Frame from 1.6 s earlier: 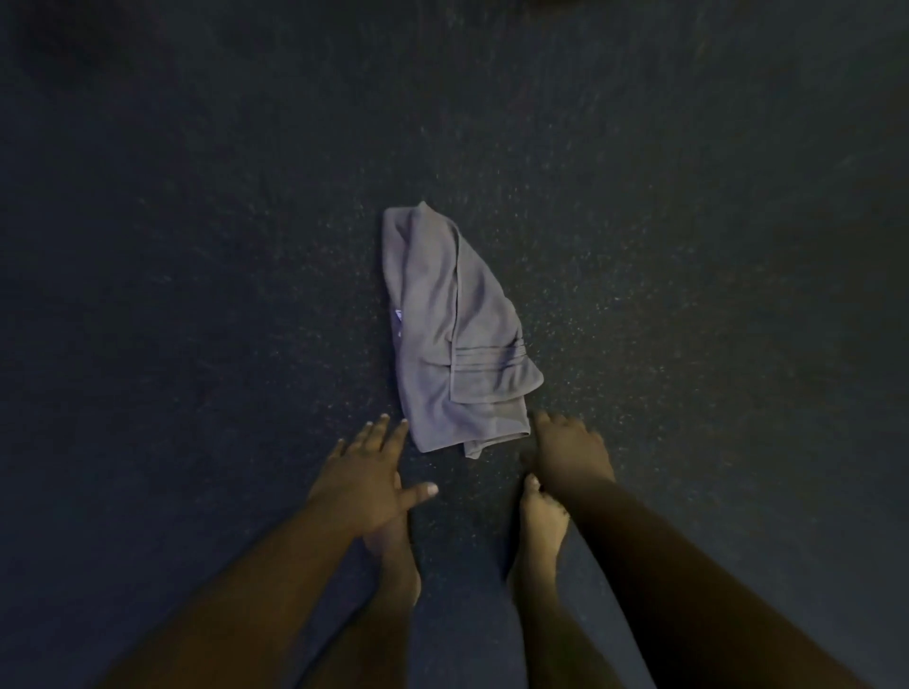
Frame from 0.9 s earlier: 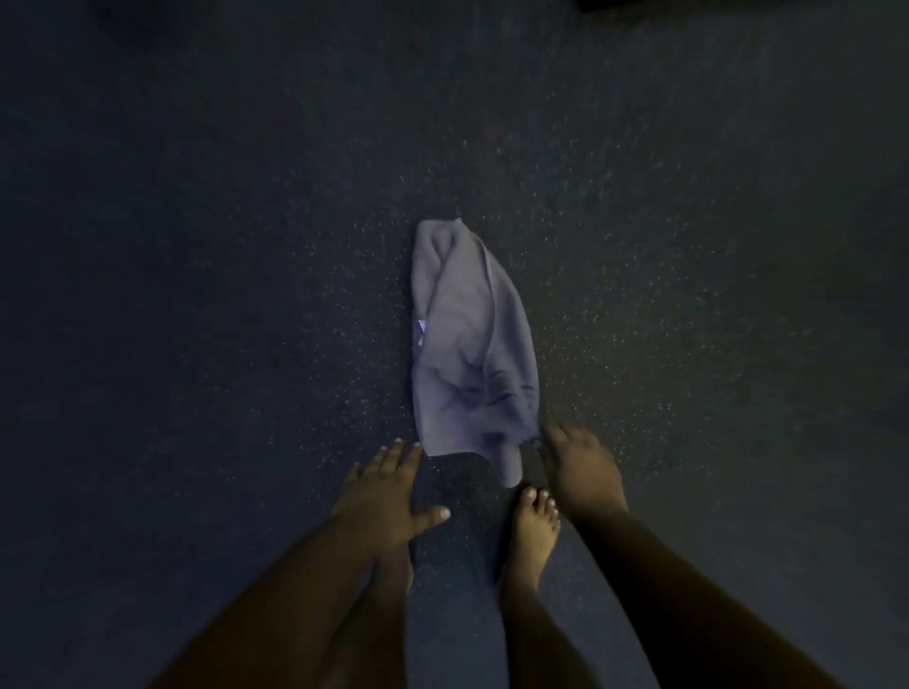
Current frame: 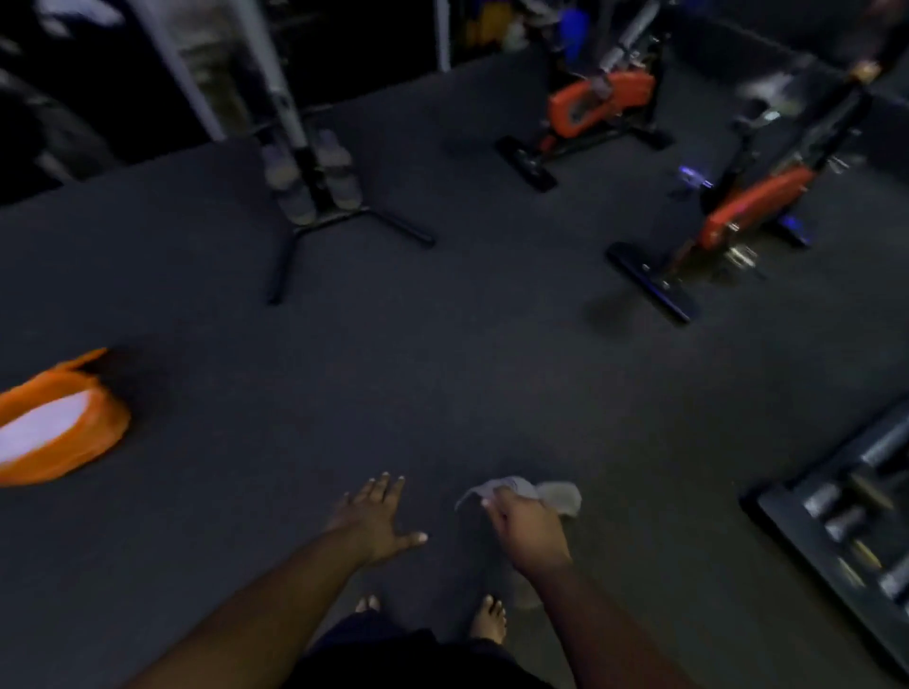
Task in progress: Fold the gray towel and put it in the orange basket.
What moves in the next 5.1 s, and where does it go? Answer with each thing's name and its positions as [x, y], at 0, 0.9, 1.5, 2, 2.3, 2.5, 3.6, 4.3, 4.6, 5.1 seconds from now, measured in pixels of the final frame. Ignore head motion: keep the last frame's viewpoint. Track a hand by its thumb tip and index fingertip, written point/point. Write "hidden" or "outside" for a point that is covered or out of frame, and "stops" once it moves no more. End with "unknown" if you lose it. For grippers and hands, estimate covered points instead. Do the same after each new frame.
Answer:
gray towel: [537, 494] outside outside outside outside outside outside outside outside outside
left hand: [426, 534]/[390, 472] outside outside outside outside outside outside outside outside outside
right hand: [474, 498]/[486, 507] outside outside outside outside outside outside outside outside outside

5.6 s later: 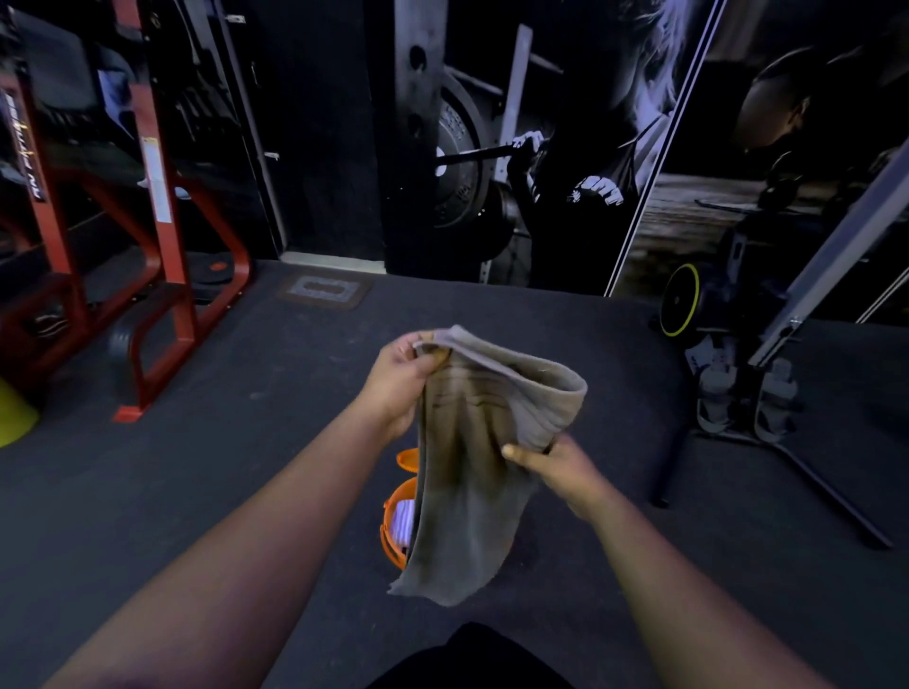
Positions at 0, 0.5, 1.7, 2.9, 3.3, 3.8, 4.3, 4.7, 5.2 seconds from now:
gray towel: [476, 462] [479, 473] [474, 463] [457, 457] [467, 473] [453, 472] [480, 430] [481, 482] [421, 488]
left hand: [441, 345]/[447, 335] [431, 391]/[446, 387] [416, 374]/[424, 385] [403, 379]/[403, 377] [410, 380]/[378, 356] [400, 394]/[406, 380] [439, 325]/[441, 329] [426, 399]/[428, 402] [390, 449]/[384, 445]
right hand: [511, 440]/[511, 426] [554, 376]/[538, 382] [531, 395]/[520, 390] [525, 411]/[527, 411] [539, 408]/[554, 398] [540, 420]/[546, 409] [530, 422]/[540, 396] [539, 397]/[525, 399] [481, 469]/[503, 457]

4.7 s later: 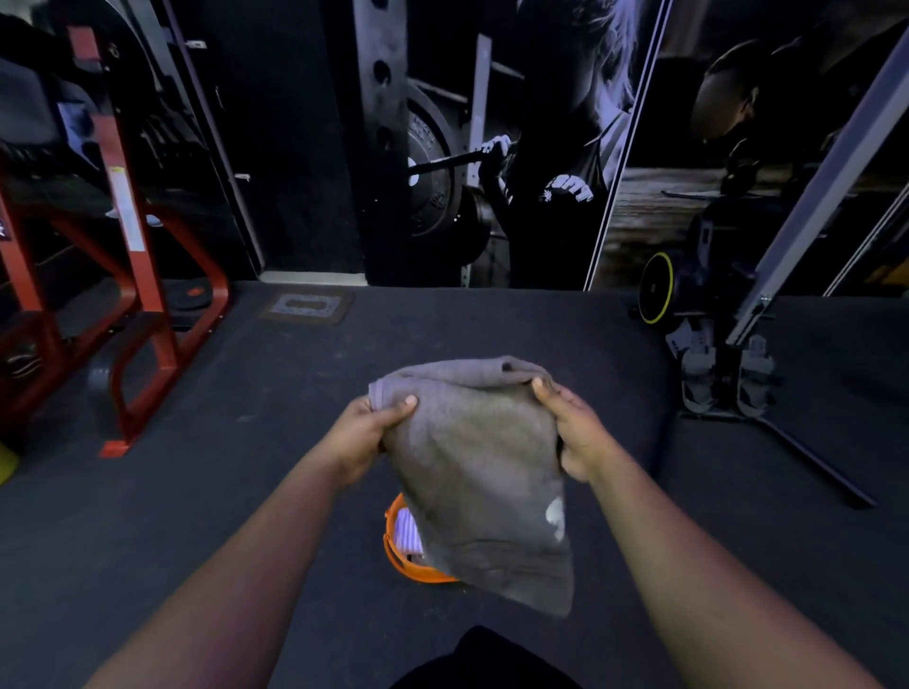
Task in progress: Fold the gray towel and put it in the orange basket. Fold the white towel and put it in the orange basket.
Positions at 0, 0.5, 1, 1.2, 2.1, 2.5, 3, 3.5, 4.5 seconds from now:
gray towel: [480, 476] [439, 492] [448, 546] [452, 564] [450, 571] stops
left hand: [419, 400]/[421, 404] [388, 453]/[382, 451] [393, 508]/[405, 481] [402, 503]/[407, 492] [418, 542]/[424, 544] [439, 527]/[430, 509] [442, 534]/[432, 514] [442, 534]/[432, 515] [366, 463]/[322, 472]
right hand: [528, 389]/[515, 392] [479, 465]/[499, 451] [473, 507]/[472, 479] [482, 491]/[480, 486] [476, 547]/[473, 552] [454, 520]/[459, 508] [454, 530]/[461, 512] [453, 532]/[461, 515] [383, 449]/[384, 432]

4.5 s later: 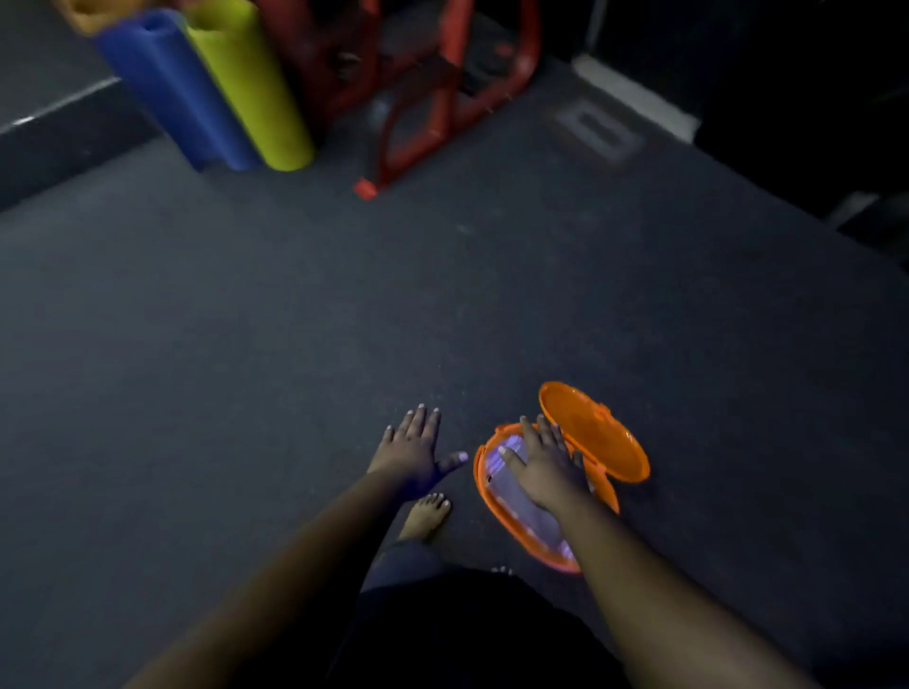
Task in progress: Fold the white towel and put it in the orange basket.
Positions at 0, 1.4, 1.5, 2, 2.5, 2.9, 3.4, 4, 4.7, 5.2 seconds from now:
left hand: [466, 453]/[428, 407] outside outside outside outside outside outside outside outside outside
right hand: [503, 441]/[525, 411] outside outside outside outside outside outside outside outside outside

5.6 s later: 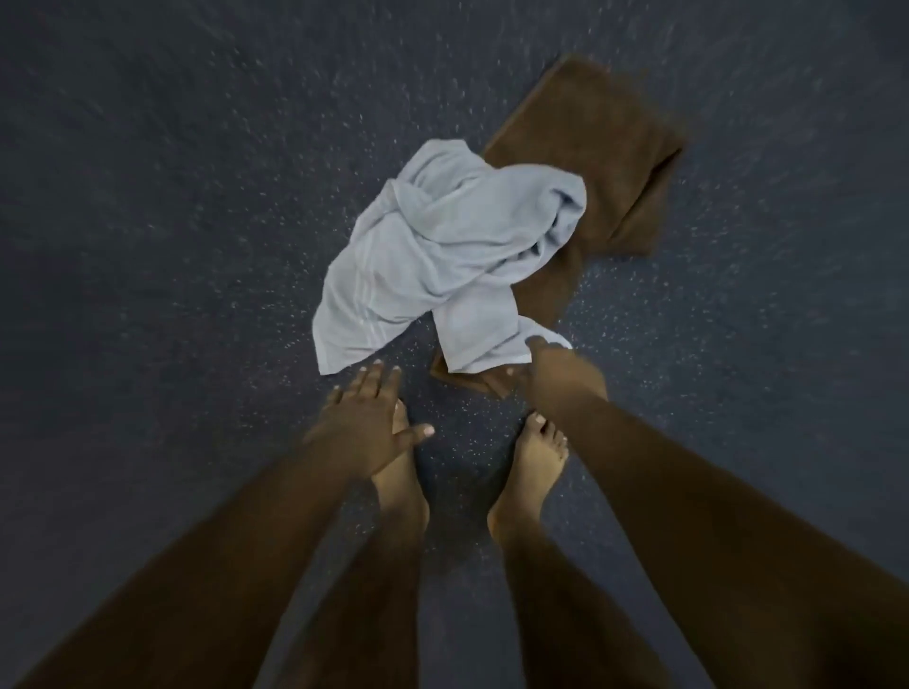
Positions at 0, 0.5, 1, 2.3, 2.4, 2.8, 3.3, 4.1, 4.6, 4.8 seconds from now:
white towel: [447, 253] [455, 245] [479, 237] hidden hidden hidden hidden hidden hidden outside
left hand: [432, 417]/[395, 357] [447, 402]/[412, 343] [488, 445]/[443, 357] unknown
right hand: [514, 362]/[525, 336] [533, 360]/[530, 341] [578, 379]/[580, 375] unknown

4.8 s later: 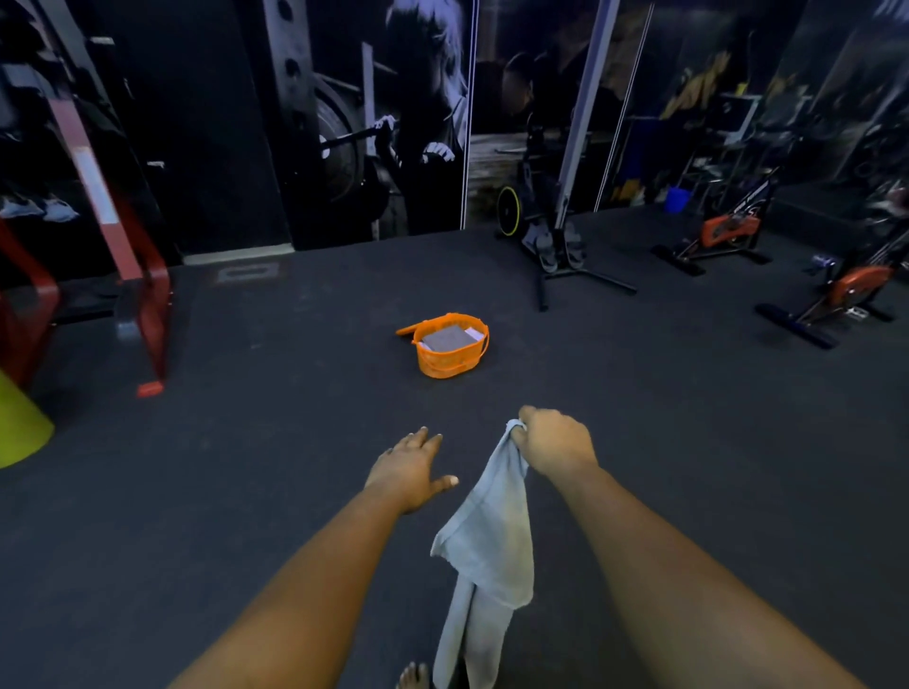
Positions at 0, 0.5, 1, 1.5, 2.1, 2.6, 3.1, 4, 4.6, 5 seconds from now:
white towel: [490, 547] [495, 364] [504, 278] [506, 245] [502, 241] [491, 233] [482, 230] [482, 232] [483, 189] [481, 191]
left hand: [454, 468]/[435, 421] [464, 346]/[451, 319] [490, 281]/[483, 263] [494, 250]/[487, 255] [460, 236]/[454, 240] [467, 213]/[466, 215] [473, 203]/[470, 206] [450, 208]/[451, 205] [457, 156]/[450, 149] [478, 187]/[472, 192]
right hand: [522, 418]/[530, 426] [521, 303]/[533, 304] [509, 218]/[515, 219] [511, 193]/[507, 198] [539, 198]/[537, 197] [516, 218]/[510, 213] [486, 209]/[480, 204] [498, 208]/[500, 208] [502, 167]/[504, 157] [493, 171]/[489, 174]

